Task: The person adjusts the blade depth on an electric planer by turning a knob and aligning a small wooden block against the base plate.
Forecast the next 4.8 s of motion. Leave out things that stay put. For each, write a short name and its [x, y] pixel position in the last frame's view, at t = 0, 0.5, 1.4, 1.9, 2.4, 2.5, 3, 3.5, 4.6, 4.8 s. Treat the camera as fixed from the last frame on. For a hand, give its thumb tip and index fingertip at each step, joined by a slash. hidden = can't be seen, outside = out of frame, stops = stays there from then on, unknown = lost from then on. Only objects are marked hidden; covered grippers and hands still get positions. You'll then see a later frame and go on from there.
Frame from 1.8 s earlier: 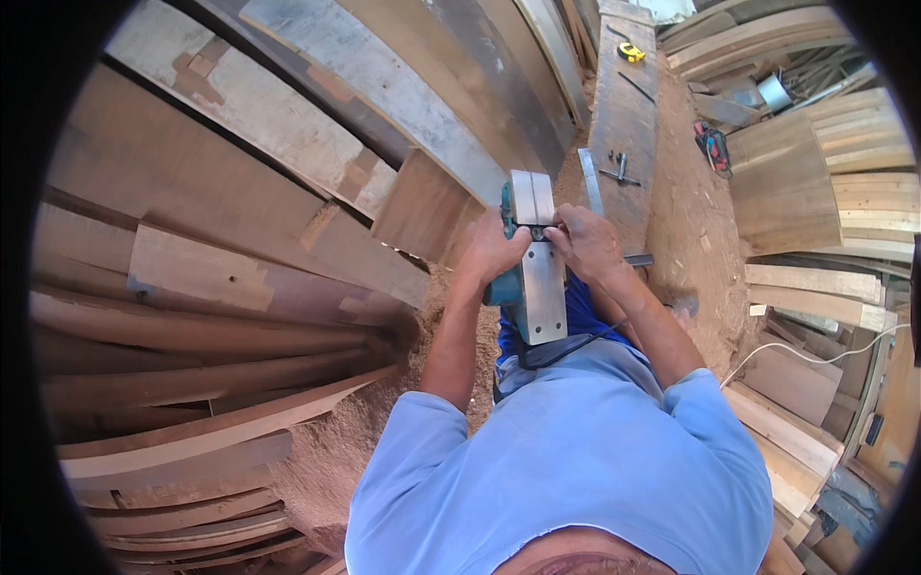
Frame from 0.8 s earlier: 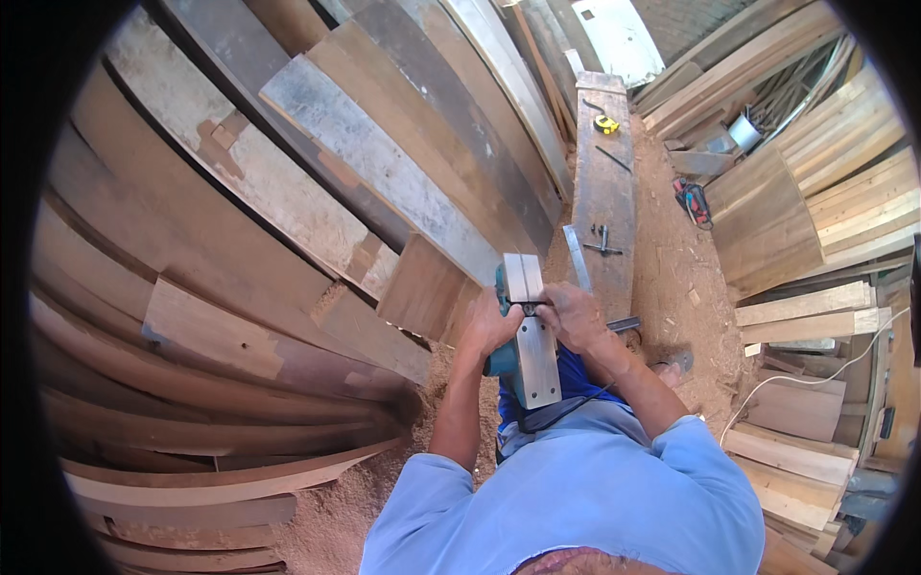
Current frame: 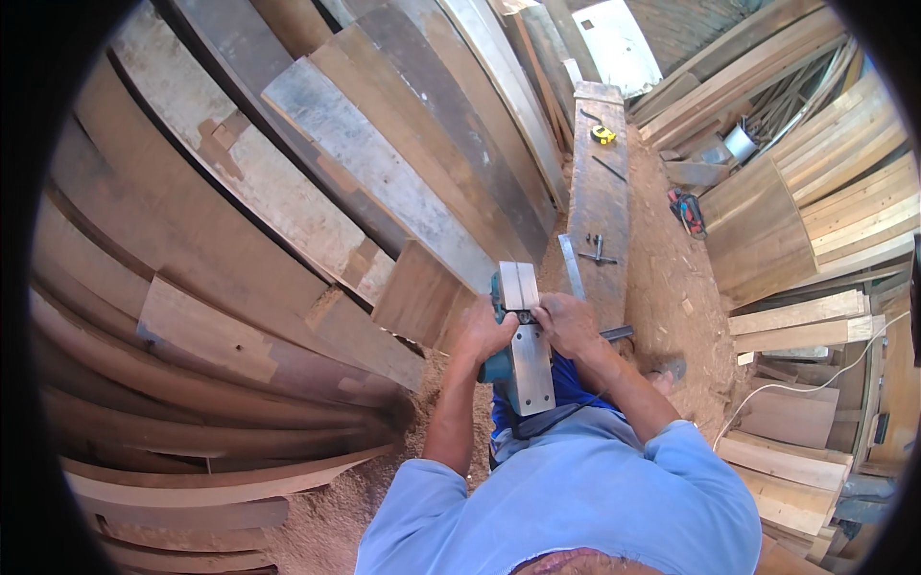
metal T-handle socket wrench: [599, 253] [599, 253] [599, 253] [599, 253] [599, 253] [599, 253] [599, 253] [602, 257] [604, 275] [600, 276]
small dark metal bolt: [589, 239] [589, 239] [589, 239] [589, 239] [589, 239] [589, 239] [589, 239] [589, 239] [613, 255] [611, 262]
right hand: [538, 313]/[540, 310] [543, 311]/[545, 310] [542, 310]/[549, 310] [540, 311]/[544, 308] [542, 314]/[544, 312] [539, 313]/[542, 311] [537, 314]/[539, 310] [595, 278]/[598, 271] [613, 250]/[607, 252] [608, 263]/[603, 271]

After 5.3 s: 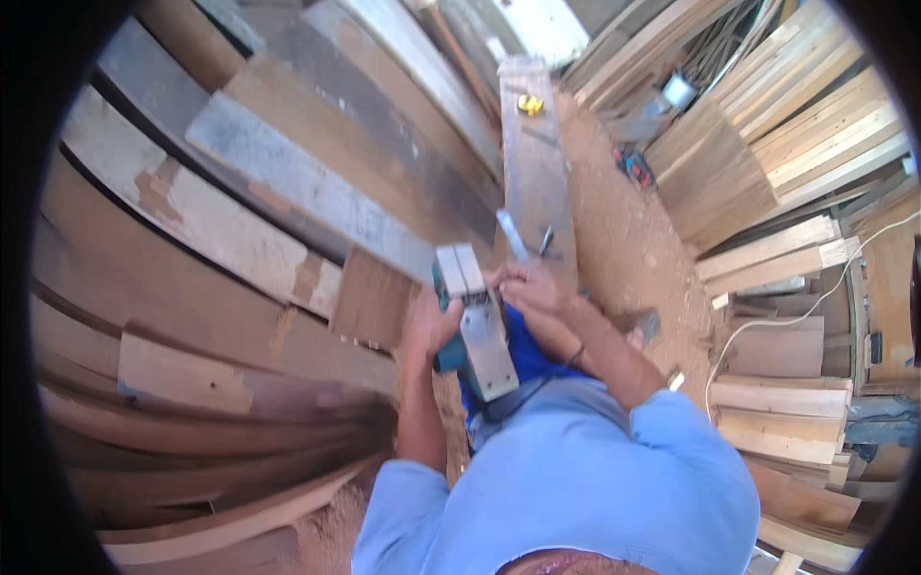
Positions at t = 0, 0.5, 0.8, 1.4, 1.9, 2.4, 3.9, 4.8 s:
right hand: [502, 288]/[493, 284] [489, 299]/[484, 293] [480, 299]/[473, 292] [472, 302]/[476, 297] [465, 295]/[479, 296] [473, 301]/[481, 295] [484, 301]/[489, 297] [484, 301]/[490, 298]

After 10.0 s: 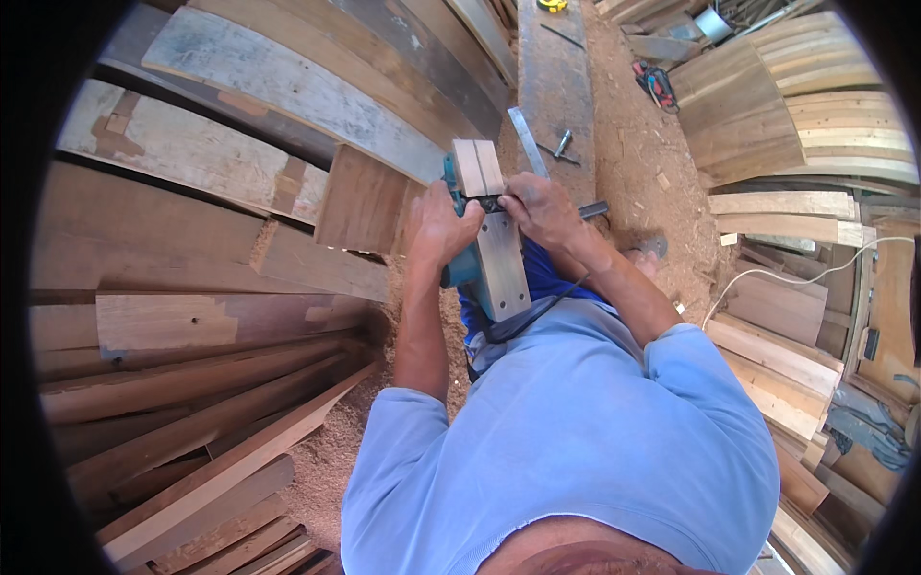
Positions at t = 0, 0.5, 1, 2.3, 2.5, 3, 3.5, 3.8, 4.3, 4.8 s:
left hand: [471, 203]/[447, 189] [471, 204]/[447, 191] [472, 204]/[447, 191] [472, 197]/[441, 189] [447, 180]/[426, 175] [439, 177]/[423, 172] [441, 175]/[426, 172] [441, 182]/[427, 176] [445, 179]/[428, 171] [448, 178]/[429, 169]
right hand: [506, 201]/[506, 195] [501, 205]/[496, 198] [495, 206]/[494, 200] [522, 189]/[518, 190] [499, 203]/[490, 194] [487, 207]/[482, 200] [482, 207]/[488, 205] [470, 205]/[487, 206] stops

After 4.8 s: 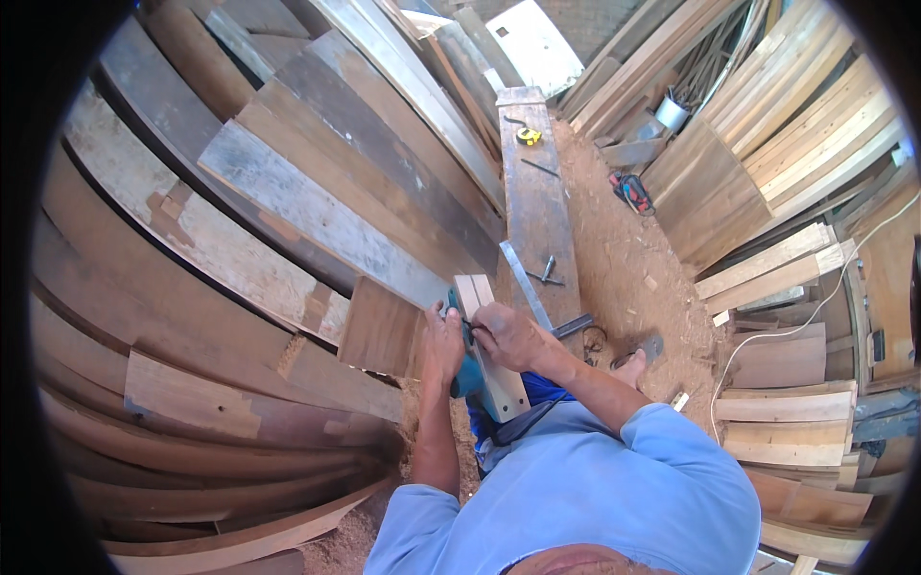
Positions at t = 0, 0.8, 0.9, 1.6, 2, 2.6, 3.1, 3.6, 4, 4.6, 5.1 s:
left hand: [451, 308]/[435, 301] [466, 307]/[444, 300] [467, 307]/[445, 300] [470, 307]/[447, 299] [468, 306]/[447, 298] [470, 306]/[448, 298] [476, 305]/[452, 297] [471, 304]/[447, 294] [462, 304]/[443, 297] stops
right hand: [473, 331]/[482, 327] [484, 323]/[493, 322] [482, 324]/[491, 323] [484, 324]/[492, 322] [487, 322]/[495, 319] [489, 323]/[498, 322] [492, 320]/[502, 321] [489, 321]/[499, 319] [485, 324]/[492, 322] stops

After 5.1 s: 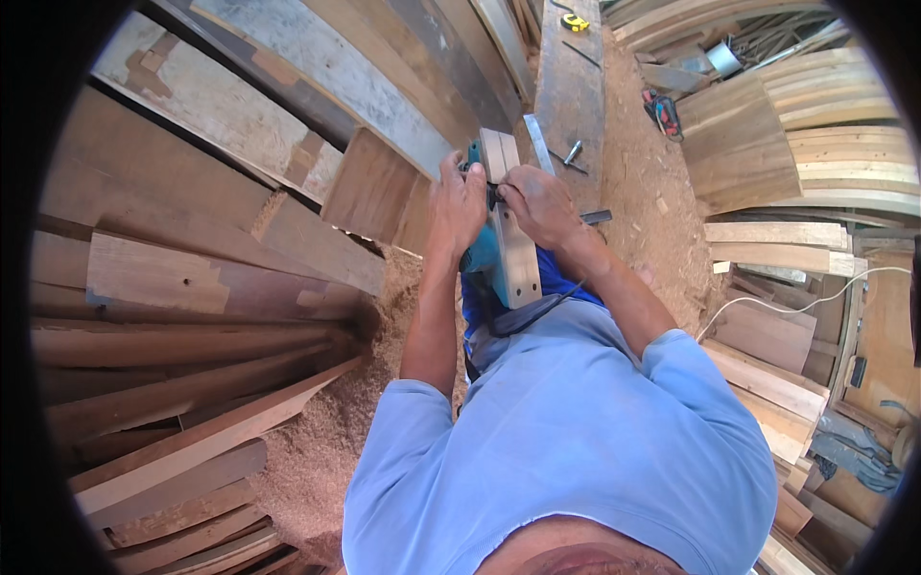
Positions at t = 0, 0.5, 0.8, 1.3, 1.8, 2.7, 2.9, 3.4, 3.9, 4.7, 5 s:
left hand: [477, 162]/[454, 155] [477, 161]/[454, 156] [475, 163]/[453, 156] [472, 163]/[453, 157] [471, 164]/[453, 157] [467, 162]/[451, 157] [452, 174]/[439, 162] [462, 202]/[440, 166] stops
right hand: [503, 192]/[507, 190] [502, 193]/[506, 190] [508, 195]/[507, 188] [509, 196]/[507, 188] [500, 194]/[505, 189] [506, 192]/[507, 188] [513, 198]/[514, 192] [493, 203]/[488, 193] [487, 197]/[486, 189] [500, 201]/[496, 193] [500, 203]/[495, 194]

